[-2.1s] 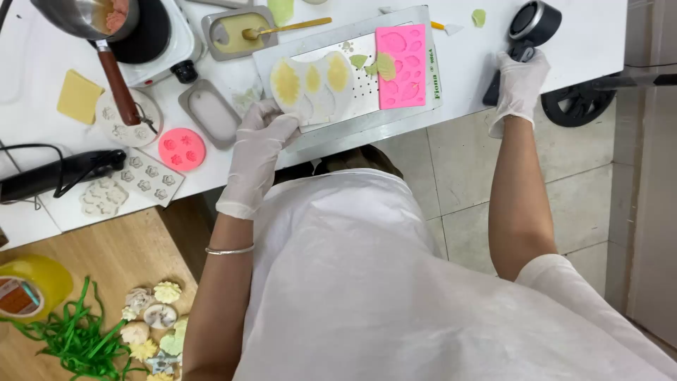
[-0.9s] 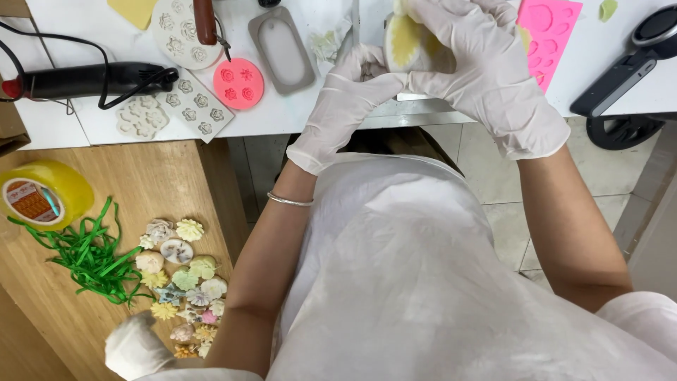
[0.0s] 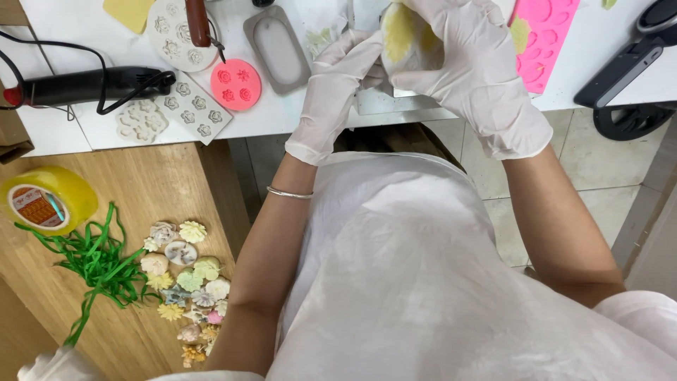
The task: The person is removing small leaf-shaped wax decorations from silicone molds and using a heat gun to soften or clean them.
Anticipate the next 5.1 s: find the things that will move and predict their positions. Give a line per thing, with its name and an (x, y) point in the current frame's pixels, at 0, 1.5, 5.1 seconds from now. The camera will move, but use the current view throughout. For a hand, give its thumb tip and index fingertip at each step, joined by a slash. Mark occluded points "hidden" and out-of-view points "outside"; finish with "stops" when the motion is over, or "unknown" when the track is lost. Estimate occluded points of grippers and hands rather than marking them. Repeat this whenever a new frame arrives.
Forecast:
white silicone leaf mold: (415, 44) (417, 41) (428, 58)
left hand: (374, 41)/(384, 44) (373, 46)/(386, 41) (377, 38)/(386, 29)

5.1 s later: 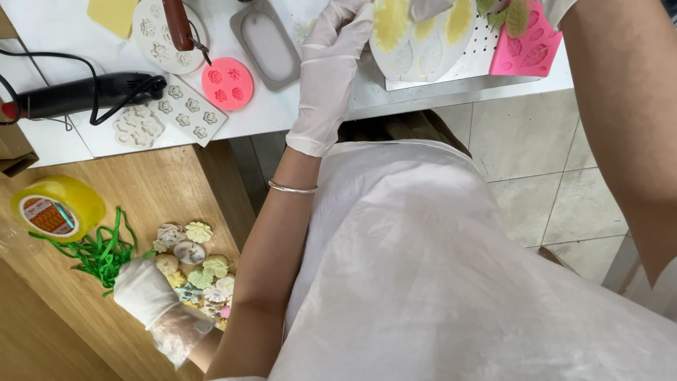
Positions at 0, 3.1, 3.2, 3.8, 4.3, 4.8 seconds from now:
white silicone leaf mold: (421, 36) (404, 38) (400, 40) (393, 42) stops
large yellow wax leaf: (390, 19) (391, 29) (390, 31) stops
left hand: (365, 19)/(375, 8) (397, 71)/(372, 20) (392, 72)/(373, 27) (391, 74)/(376, 33) (389, 74)/(373, 27) (387, 74)/(371, 30)

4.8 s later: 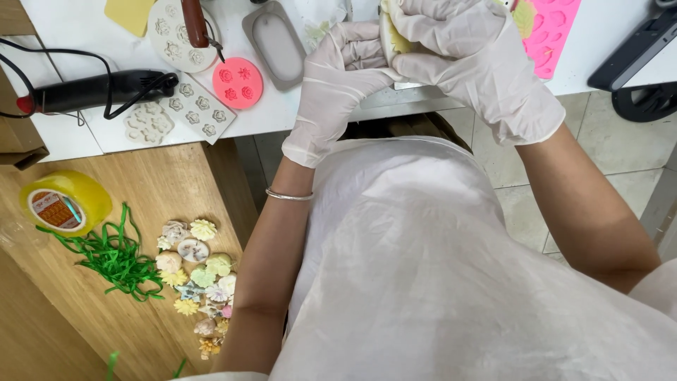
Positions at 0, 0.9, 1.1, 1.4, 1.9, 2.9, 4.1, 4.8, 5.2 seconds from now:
left hand: (395, 75)/(381, 32) (396, 75)/(381, 35) (394, 72)/(383, 33) (387, 60)/(376, 21) (388, 59)/(374, 18) (389, 58)/(373, 20) stops
right hand: (401, 68)/(396, 22) (396, 61)/(390, 20) (394, 58)/(396, 42) (402, 57)/(399, 44) (403, 55)/(398, 36) (402, 53)/(402, 42) (401, 51)/(385, 14) (404, 47)/outside (405, 46)/outside

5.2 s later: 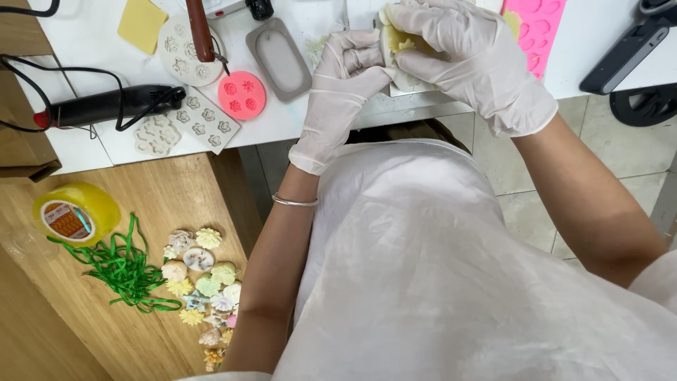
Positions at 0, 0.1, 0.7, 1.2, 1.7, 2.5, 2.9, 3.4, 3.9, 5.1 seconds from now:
left hand: (387, 70)/(373, 38) (387, 71)/(374, 39) (385, 71)/(372, 39) (389, 72)/(376, 39) (392, 72)/(373, 28) (394, 73)/(370, 17) stops
right hand: (400, 59)/(394, 16) (398, 59)/(394, 16) (402, 60)/(386, 14) (401, 59)/(397, 20) (402, 64)/(403, 23) (408, 66)/(410, 37) (406, 59)/(416, 43) (408, 60)/(413, 35) (408, 60)/(415, 34) (408, 56)/(412, 25)

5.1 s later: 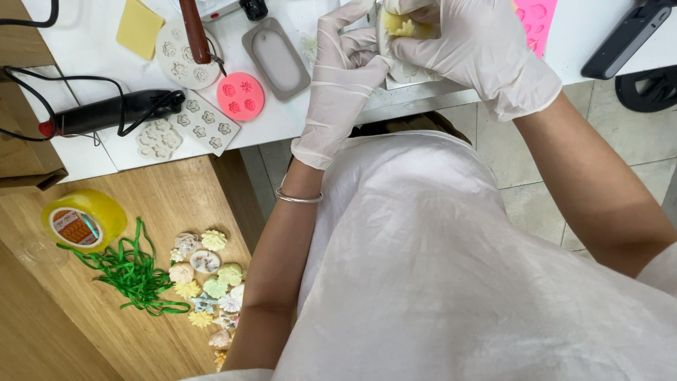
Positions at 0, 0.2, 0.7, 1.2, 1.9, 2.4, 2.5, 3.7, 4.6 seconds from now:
large yellow wax leaf: (399, 24) (399, 24) (399, 22) (400, 19) (403, 20) (402, 20) (402, 20) (408, 11) (407, 13)
left hand: (387, 60)/(361, 8) (387, 61)/(361, 8) (388, 60)/(364, 7) (389, 59)/(365, 6) (389, 59)/(368, 8) (387, 44)/(369, 5) (386, 44)/(369, 6) (380, 42)/(368, 6) (390, 39)/outside
right hand: (400, 44)/(403, 12) (402, 45)/(404, 12) (403, 44)/(407, 16) (401, 39)/(405, 7) (393, 44)/(404, 8) (398, 40)/(402, 8) (396, 40)/(402, 10) (403, 26)/(414, 5) (397, 32)/(410, 10)

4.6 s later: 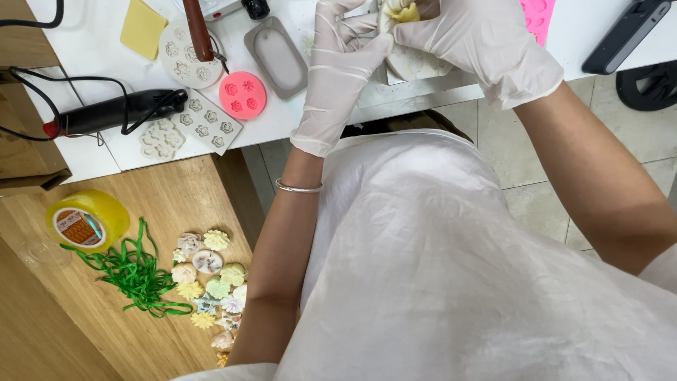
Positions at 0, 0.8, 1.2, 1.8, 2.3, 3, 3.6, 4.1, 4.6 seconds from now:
white silicone leaf mold: (413, 44) (418, 42) (420, 40) (420, 41) (427, 32) (499, 0) stops
large yellow wax leaf: (405, 13) (408, 6) (409, 5) (410, 5) (431, 2) (443, 2) (472, 37) (466, 48) (459, 46)
left hand: (388, 39)/outside (387, 38)/outside (385, 38)/outside (384, 35)/outside (382, 34)/outside (423, 8)/outside (459, 35)/(452, 31) (451, 46)/(440, 44) (443, 39)/(442, 43)
right hand: (396, 32)/(408, 10) (402, 24)/(404, 14) (405, 19)/(407, 11) (404, 20)/(407, 13) outside/(434, 4) outside (486, 23)/outside (479, 34)/outside (479, 15)/(504, 12)

